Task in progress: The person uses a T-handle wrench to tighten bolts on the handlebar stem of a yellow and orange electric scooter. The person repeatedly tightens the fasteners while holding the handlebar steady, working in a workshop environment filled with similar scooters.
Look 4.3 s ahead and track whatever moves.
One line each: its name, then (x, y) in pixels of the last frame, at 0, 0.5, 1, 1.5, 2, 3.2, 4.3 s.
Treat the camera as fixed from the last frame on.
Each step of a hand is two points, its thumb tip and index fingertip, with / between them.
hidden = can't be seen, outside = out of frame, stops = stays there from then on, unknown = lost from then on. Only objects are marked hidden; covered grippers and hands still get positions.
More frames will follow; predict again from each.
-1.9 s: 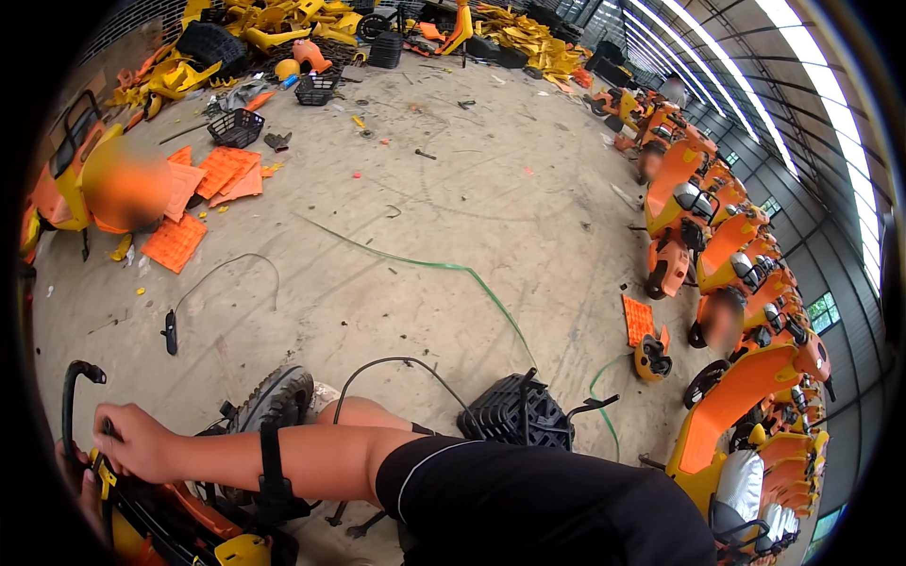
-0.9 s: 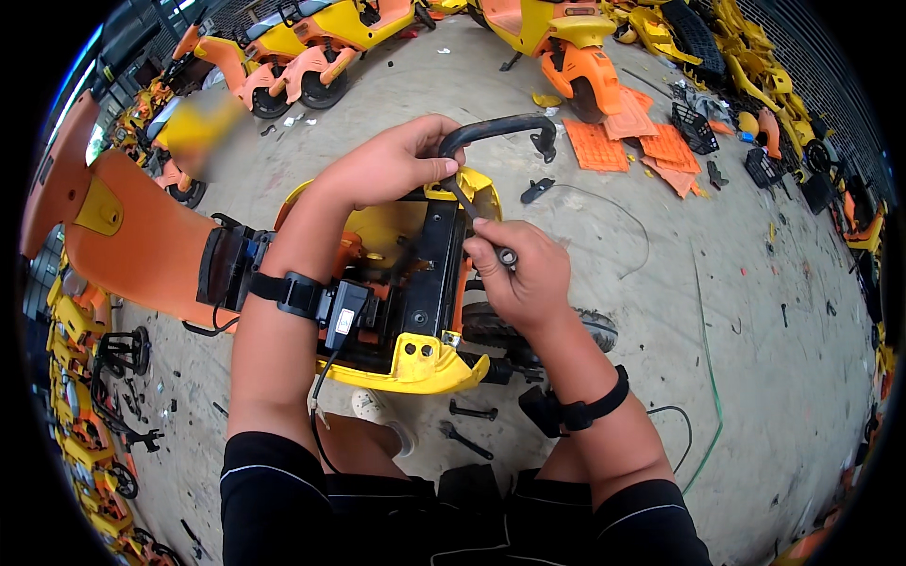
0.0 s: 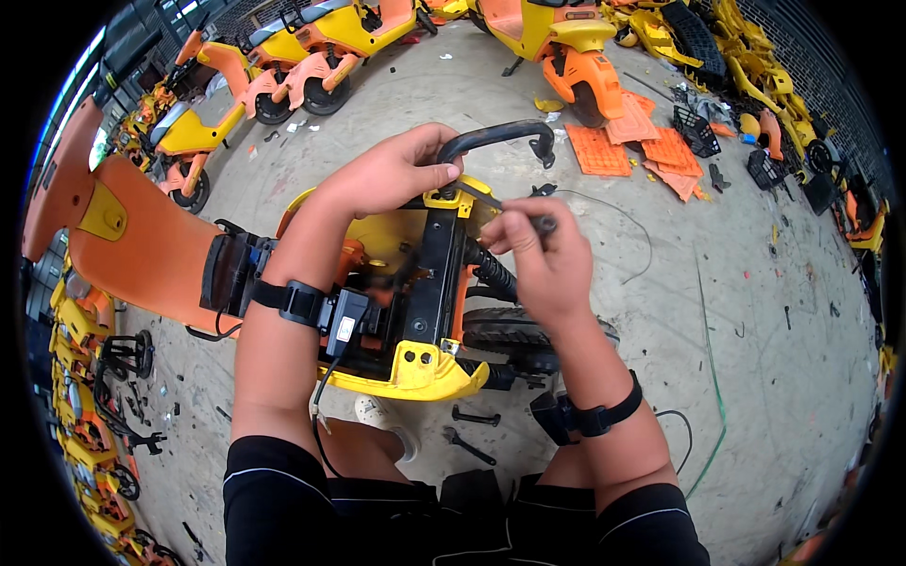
black double-ended ring wrench: (495, 205) (452, 235) (423, 236) (507, 189) (500, 196) (472, 225) (506, 204)
right hand: (504, 217)/(503, 205) (441, 274)/(448, 247) (408, 278)/(416, 256) (536, 182)/(513, 183) (527, 191)/(507, 191) (457, 251)/(468, 237) (523, 199)/(514, 198)

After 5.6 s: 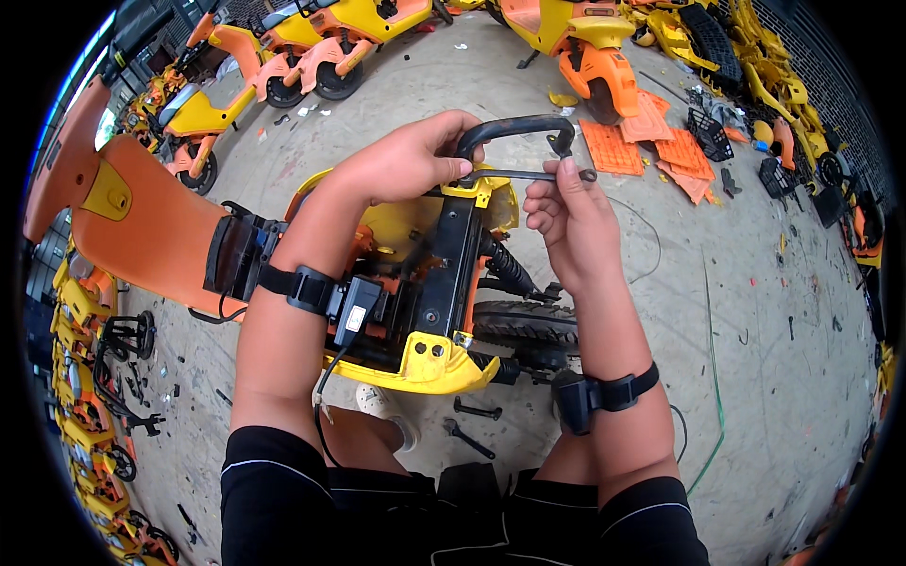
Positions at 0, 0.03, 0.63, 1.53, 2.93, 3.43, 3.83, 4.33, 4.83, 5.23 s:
black double-ended ring wrench: (527, 175) (526, 175) (487, 219) (517, 201) (524, 190) (467, 225) (526, 178) (498, 211) (464, 230) (529, 172)
left hand: (471, 167)/(484, 142) (471, 167)/(485, 142) (482, 149)/(486, 139) stops
right hand: (566, 163)/(544, 170) (569, 158)/(544, 167) (470, 262)/(491, 235) (521, 210)/(527, 203) (538, 205)/(537, 192) (462, 266)/(466, 241) (569, 171)/(548, 171) (492, 238)/(505, 219) (453, 272)/(458, 250) (580, 167)/(559, 172)

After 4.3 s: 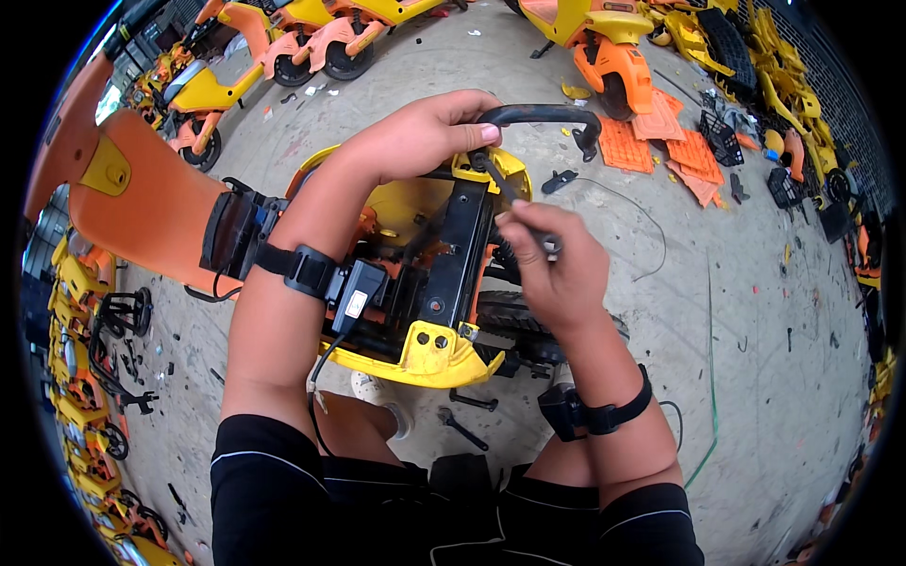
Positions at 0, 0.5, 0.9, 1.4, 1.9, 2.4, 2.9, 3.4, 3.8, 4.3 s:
black double-ended ring wrench: (512, 198) (475, 216) (544, 160) (507, 206) (542, 174) (526, 195) (481, 218) (490, 215) (473, 217) (478, 220)
right hand: (504, 226)/(519, 207) (461, 260)/(467, 236) (598, 159)/(576, 162) (486, 245)/(509, 221) (579, 170)/(567, 174) (526, 214)/(539, 203) (468, 259)/(486, 244) (477, 254)/(488, 246) (456, 258)/(469, 240) (464, 249)/(476, 246)

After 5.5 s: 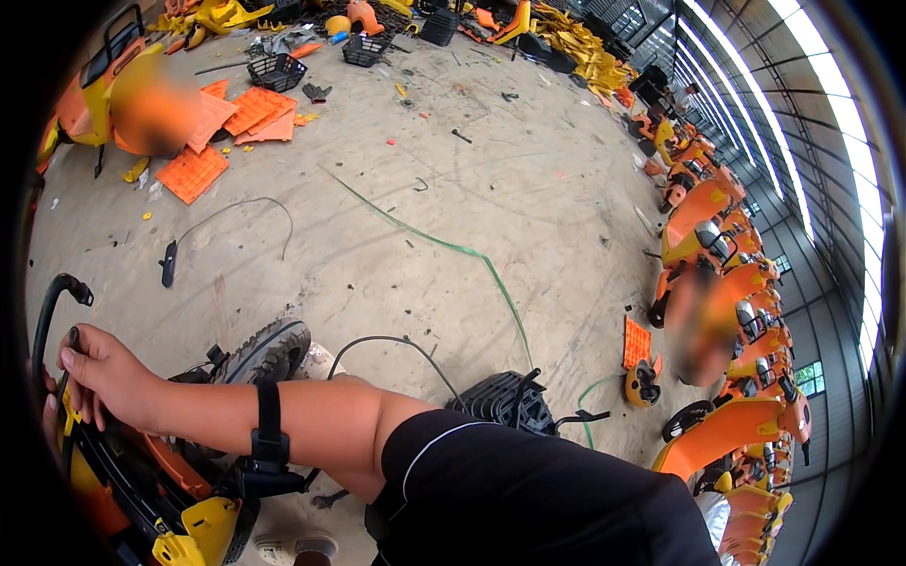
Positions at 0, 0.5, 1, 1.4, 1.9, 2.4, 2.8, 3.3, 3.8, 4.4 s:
black double-ended ring wrench: (67, 375) (80, 347) (99, 339) (117, 334) (99, 409) (174, 509) (161, 530) (176, 507) (149, 542) (174, 520)
right hand: (70, 343)/(72, 362) (93, 304)/(88, 328) (111, 291)/(107, 316) (126, 277)/(117, 306) (88, 426)/(97, 418) (159, 513)/(171, 507) (156, 543)/(163, 520) (153, 503)/(168, 495) unknown

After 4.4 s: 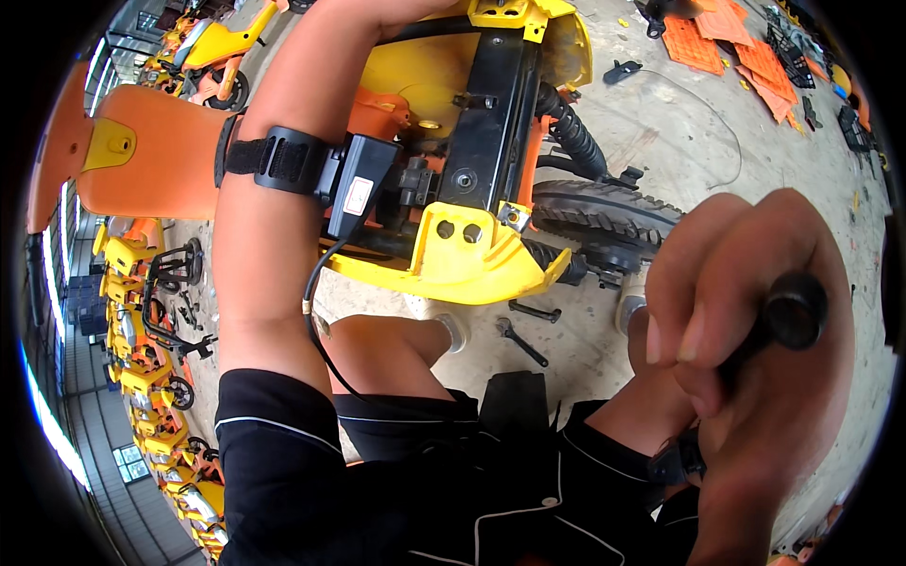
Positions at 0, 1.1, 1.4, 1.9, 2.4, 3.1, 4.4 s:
black double-ended ring wrench: (757, 340) (601, 317) (484, 246) (697, 232) (696, 208) (684, 190) (690, 184)
right hand: outside/(730, 309) (430, 384)/(504, 255) (473, 264)/(497, 243) (696, 172)/(633, 210) (693, 147)/(658, 150) (669, 157)/(664, 95) (669, 135)/(647, 77)

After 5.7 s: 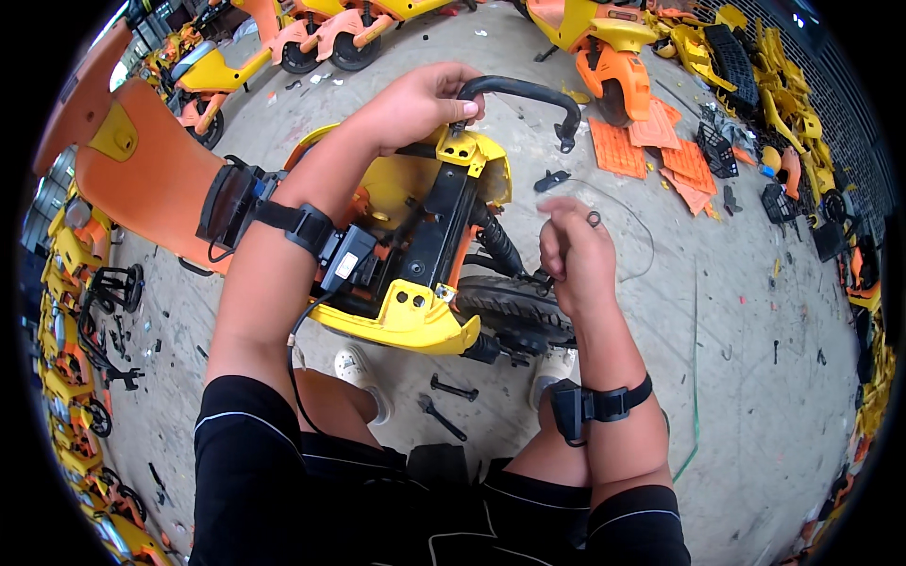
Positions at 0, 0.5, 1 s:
black double-ended ring wrench: (566, 248) (614, 267) (428, 380)
black curved scooter grab handle: (520, 88) (517, 37) (330, 167)
left hand: (477, 109)/(488, 96) (458, 70)/(474, 48) (327, 274)/(321, 235)
right hand: (553, 223)/(544, 219) (611, 201)/(582, 213) (383, 352)/(382, 313)

